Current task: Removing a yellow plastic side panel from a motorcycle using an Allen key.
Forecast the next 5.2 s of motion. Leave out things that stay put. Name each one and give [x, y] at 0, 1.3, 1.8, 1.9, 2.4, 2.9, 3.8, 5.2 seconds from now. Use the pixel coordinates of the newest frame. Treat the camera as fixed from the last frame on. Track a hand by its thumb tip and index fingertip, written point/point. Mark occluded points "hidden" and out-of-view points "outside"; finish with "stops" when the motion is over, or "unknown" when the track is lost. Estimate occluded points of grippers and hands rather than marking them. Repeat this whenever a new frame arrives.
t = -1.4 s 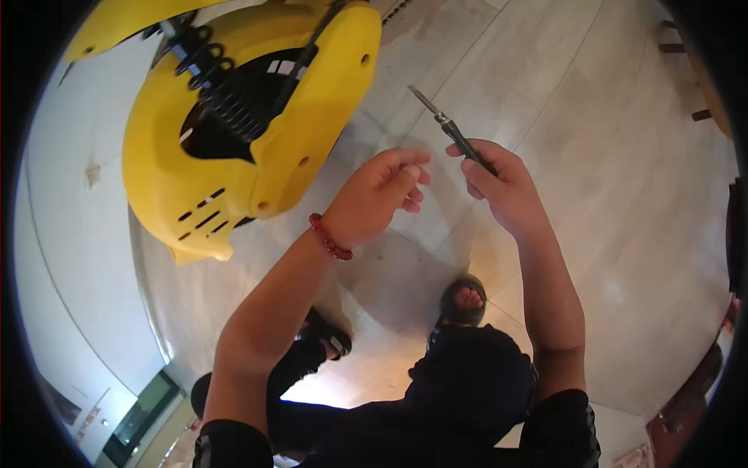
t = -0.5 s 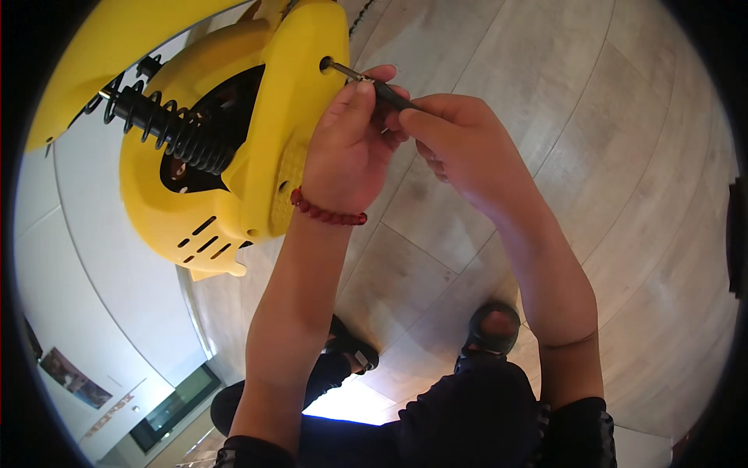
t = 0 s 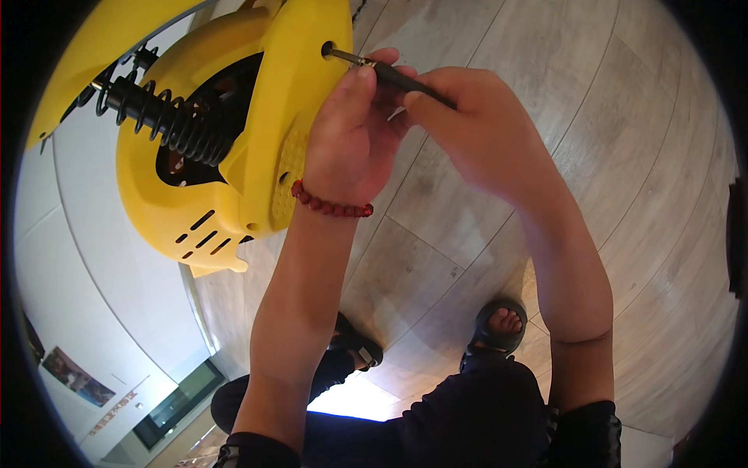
black L-shaped socket wrench with bit: [404, 82] [396, 70] [410, 77] [407, 78] [418, 68] [413, 69] [419, 78] [441, 66]
left hand: [359, 67]/[391, 55] [358, 51]/[390, 42] [362, 48]/[396, 43] [350, 53]/[379, 43] [369, 46]/[395, 39] [374, 53]/[397, 47] [371, 52]/[392, 42] [392, 43]/[414, 50]
right hand: [417, 98]/[422, 118] [430, 96]/[441, 92] [388, 88]/[394, 57] [438, 74]/[458, 40] [446, 87]/[453, 71] [442, 111]/[437, 70] [467, 106]/[471, 59] [502, 83]/[483, 106]

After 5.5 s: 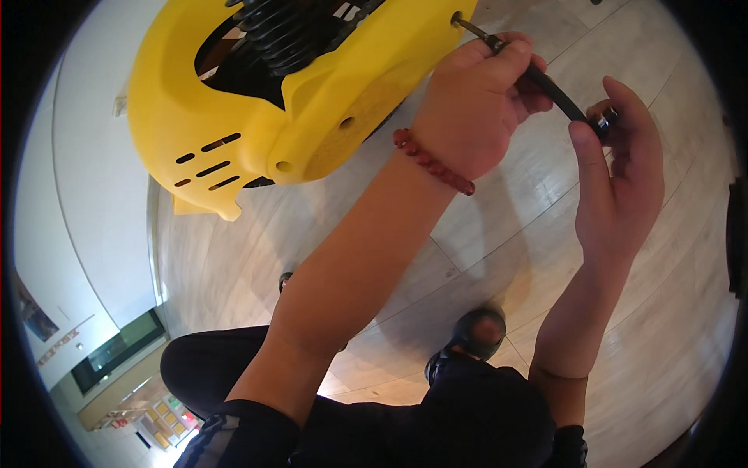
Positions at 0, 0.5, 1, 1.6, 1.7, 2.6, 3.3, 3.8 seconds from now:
small black screw: [457, 19] [459, 21] [460, 20] [460, 20] [460, 19] [473, 20] [465, 20] [466, 19]
left hand: [516, 46]/[531, 53] [508, 48]/[525, 47] [513, 50]/[525, 53] [511, 42]/[532, 53] [511, 43]/[532, 53] [510, 38]/[527, 55] [499, 35]/[520, 44] [501, 37]/[522, 41]
right hand: [579, 124]/[594, 93] [587, 125]/[559, 92] [601, 111]/[551, 96] [586, 111]/[555, 127] [590, 107]/[555, 126] [585, 130]/[576, 91] [571, 115]/[588, 103] [581, 115]/[579, 91]

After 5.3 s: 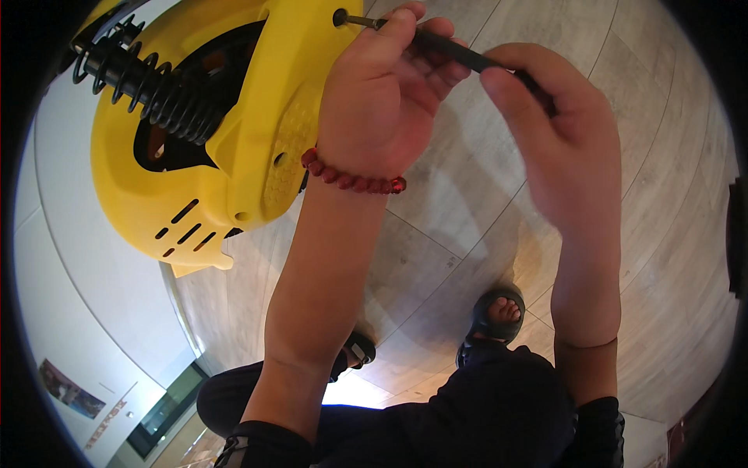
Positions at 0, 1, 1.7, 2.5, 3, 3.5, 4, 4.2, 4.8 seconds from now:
black L-shaped socket wrench with bit: [451, 49] [448, 46] [455, 48] [452, 31] [455, 47] [458, 49] [457, 45] [465, 42] [451, 47]
left hand: [397, 17]/[420, 10] [393, 15]/[425, 13] [396, 20]/[419, 10] [393, 14]/[424, 7] [399, 14]/[425, 3] [399, 20]/[423, 8] [407, 19]/[418, 8] [417, 15]/[428, 3] [403, 14]/[427, 15]
right hand: [490, 73]/[485, 60] [493, 69]/[473, 109] [524, 45]/[502, 46] [504, 58]/[482, 15] [510, 59]/[505, 50] [550, 69]/[510, 67] [526, 75]/[508, 63] [517, 44]/[519, 19] [473, 69]/[474, 28]

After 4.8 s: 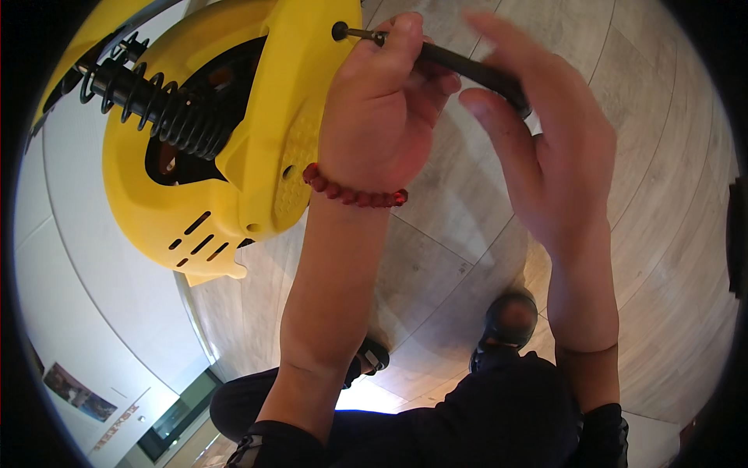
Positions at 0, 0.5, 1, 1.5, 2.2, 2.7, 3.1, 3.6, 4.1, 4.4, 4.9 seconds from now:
black L-shaped socket wrench with bit: [442, 57] [463, 37] [451, 49] [449, 49] [447, 65] [405, 229] [398, 235] [391, 251] [401, 242] [405, 238] [412, 232]
small black screw: [340, 30] [344, 29] [340, 30] [339, 32] [339, 28] [441, 106] [441, 106] [468, 86] [489, 70] [495, 66] [497, 62]
left hand: [394, 26]/[418, 26] [404, 27]/[429, 19] [401, 31]/[413, 13] [411, 33]/[417, 22] [403, 38]/[406, 20] [401, 215]/[412, 183] [399, 228]/[406, 204] [391, 245]/[397, 223] [401, 232]/[408, 212] unknown
right hand: [461, 79]/[461, 37] [498, 80]/[490, 28] [497, 67]/[488, 25] [506, 66]/[496, 29] [563, 55]/[504, 26] [495, 38]/[498, 26] [411, 139]/[400, 118] [412, 163]/[404, 156] [486, 69]/[481, 62] [492, 71]/[487, 53] [498, 64]/[498, 49]

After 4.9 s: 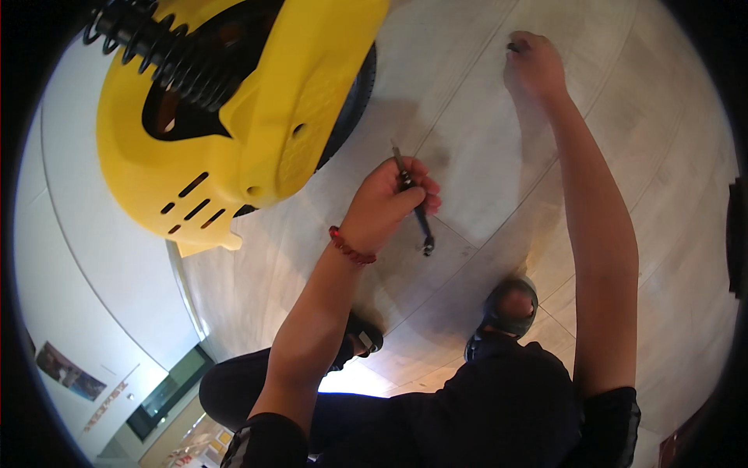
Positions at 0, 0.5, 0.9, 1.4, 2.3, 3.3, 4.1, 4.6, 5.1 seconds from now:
black L-shaped socket wrench with bit: [417, 208] [384, 186] [363, 178] [372, 175] [373, 174] [375, 176] [379, 163] [370, 153] [379, 165]
small black screw: [298, 131] [298, 131] [298, 131] [298, 131] [298, 131] [298, 131] [307, 120] stops
left hand: [416, 194]/[423, 175] [370, 166]/[368, 142] [339, 158]/[350, 141] [350, 155]/[364, 133] [347, 141]/[367, 128] [343, 133]/[365, 132] [337, 123]/[363, 132] [332, 121]/[356, 124] [319, 136]/[357, 124]
right hand: [512, 50]/[514, 35] [403, 207]/[409, 228] [383, 198]/[388, 205] [395, 197]/[398, 206] [396, 183]/[378, 214] [403, 175]/[380, 205] [402, 151]/[367, 188] [380, 186]/[398, 168] [408, 194]/[415, 169]

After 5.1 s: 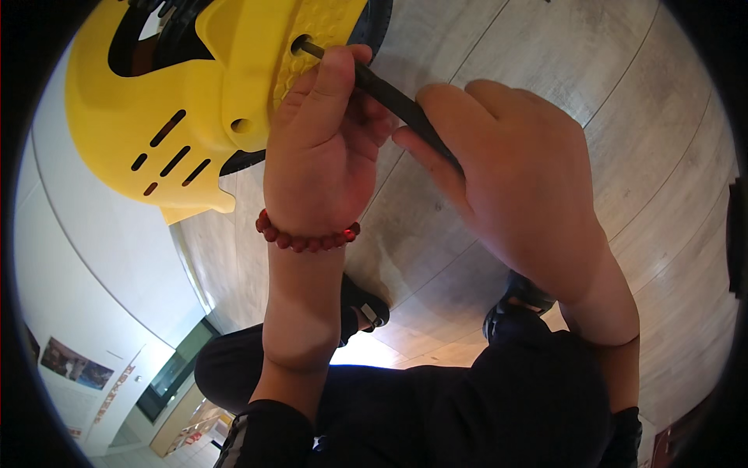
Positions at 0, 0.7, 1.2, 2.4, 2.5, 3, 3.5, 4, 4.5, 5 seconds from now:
black L-shaped socket wrench with bit: [392, 98] [405, 98] [401, 111] [395, 117] [402, 115] [405, 107] [397, 118] [407, 110] [401, 116] [402, 120]
left hand: [313, 63]/[363, 49] [336, 63]/[365, 37] [333, 54]/[364, 31] [343, 84]/[375, 53] [351, 74]/[372, 47] [336, 85]/[376, 59] [338, 81]/[364, 49] [346, 79]/[371, 48] [339, 84]/[364, 51] [346, 81]/[366, 53]
right hand: [429, 137]/[439, 105] [494, 139]/[455, 97] [440, 171]/[436, 83] [452, 151]/[442, 131] [458, 152]/[431, 165] [481, 123]/[423, 156] [487, 131]/[463, 127] [450, 185]/[448, 112] [457, 169]/[460, 122] [451, 167]/[454, 118]

